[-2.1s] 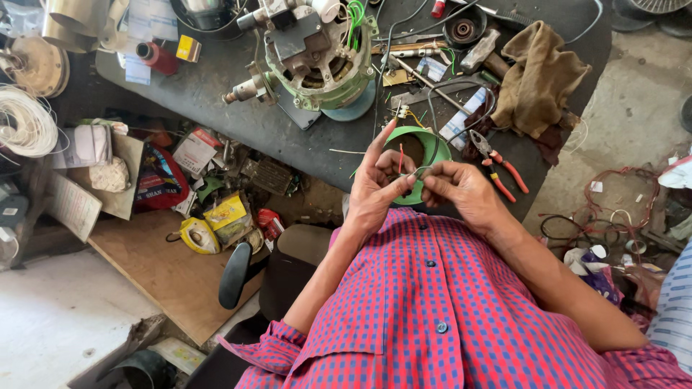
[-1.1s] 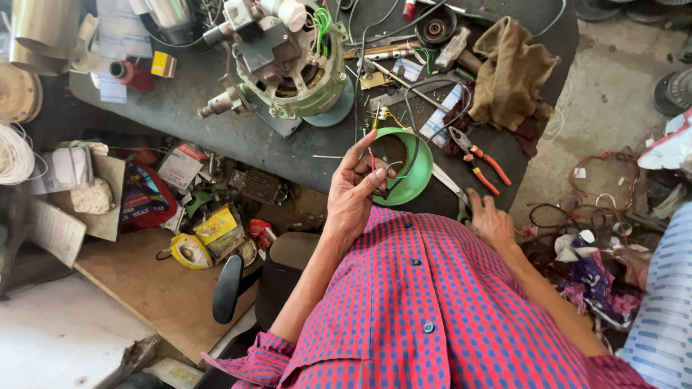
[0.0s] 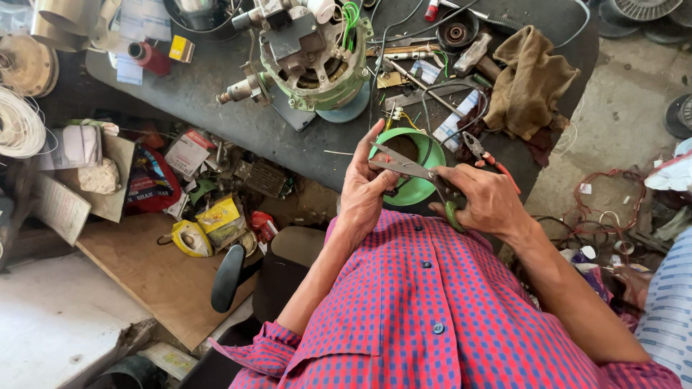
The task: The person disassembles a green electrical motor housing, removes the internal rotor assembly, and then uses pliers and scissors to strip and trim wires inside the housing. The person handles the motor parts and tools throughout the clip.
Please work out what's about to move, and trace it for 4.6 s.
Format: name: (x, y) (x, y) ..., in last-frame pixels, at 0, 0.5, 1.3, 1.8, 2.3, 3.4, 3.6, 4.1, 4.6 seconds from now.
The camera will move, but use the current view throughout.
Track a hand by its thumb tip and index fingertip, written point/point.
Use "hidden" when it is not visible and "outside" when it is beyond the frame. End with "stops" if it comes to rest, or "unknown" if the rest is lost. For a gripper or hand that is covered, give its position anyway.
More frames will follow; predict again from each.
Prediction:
green-handled scissors: (430, 176) (434, 172) (434, 174) (473, 138) (471, 193) hidden hidden (446, 179) (446, 179)
left hand: (400, 170)/(379, 123) (399, 167)/(371, 117) (397, 171)/(370, 120) (398, 175)/(375, 125) (401, 179)/(382, 131) (418, 190)/(406, 134) (421, 187)/(402, 129) (415, 190)/(392, 134) (418, 198)/(404, 142)
right hand: (432, 207)/(436, 168) (458, 192)/(441, 159) (436, 206)/(435, 168) (478, 190)/(463, 176) (469, 217)/(487, 190) (428, 186)/(426, 180) (431, 185)/(430, 179) (458, 182)/(463, 165) (428, 205)/(420, 193)

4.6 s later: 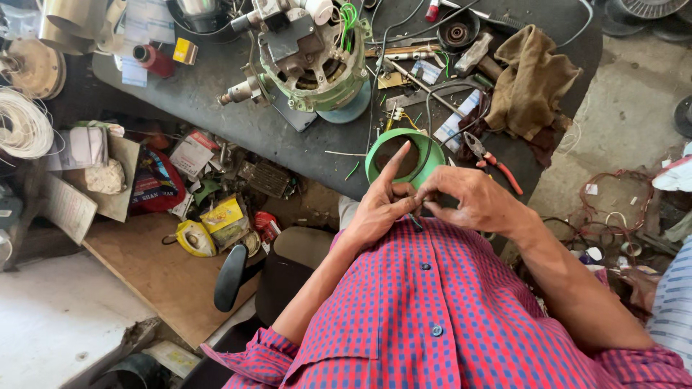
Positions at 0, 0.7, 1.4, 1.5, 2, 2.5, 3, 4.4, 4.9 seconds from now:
green-handled scissors: (447, 180) (447, 180) (447, 180) (447, 180) (447, 180) (447, 180) (447, 180) (423, 175) (403, 171)
left hand: (420, 199)/(407, 143) (429, 224)/(439, 167) (434, 232)/(450, 171) (426, 230)/(440, 169) (424, 209)/(415, 144) (421, 205)/(412, 144) (420, 201)/(413, 145) (397, 171)/(402, 136) (395, 171)/(399, 137)
right hand: (431, 206)/(423, 195) (438, 232)/(436, 227) (455, 243)/(451, 232) (454, 236)/(449, 226) (442, 200)/(435, 204) (444, 205)/(443, 195) (481, 229)/(486, 203) (450, 199)/(451, 162) (436, 191)/(431, 159)

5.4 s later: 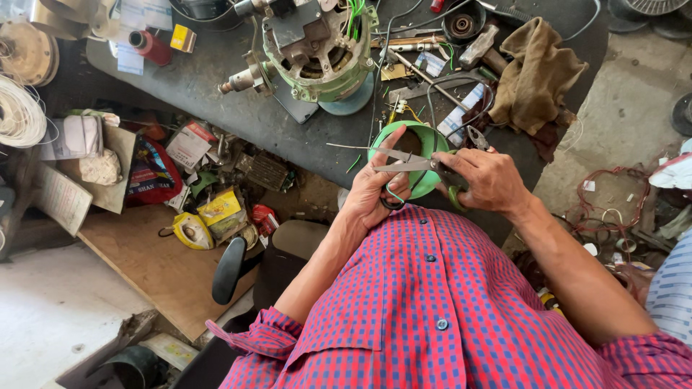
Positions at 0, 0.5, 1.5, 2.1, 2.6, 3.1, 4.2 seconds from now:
green-handled scissors: (430, 164) (436, 164) (514, 138) (480, 191) hidden hidden hidden
black cable with red and green wire ends: (434, 147) (434, 146) (430, 161) (428, 165) (432, 150) stops
left hand: (400, 166)/(401, 128) (398, 161)/(400, 128) (407, 171)/(397, 129) (403, 175)/(387, 131) (408, 184)/(389, 130) (404, 188)/(388, 131) (407, 184)/(385, 123)
right hand: (439, 182)/(436, 153) (462, 183)/(440, 153) (495, 165)/(484, 148) (483, 220)/(486, 189) (423, 186)/(421, 172) (418, 189)/(423, 180) (418, 177)/(412, 183)

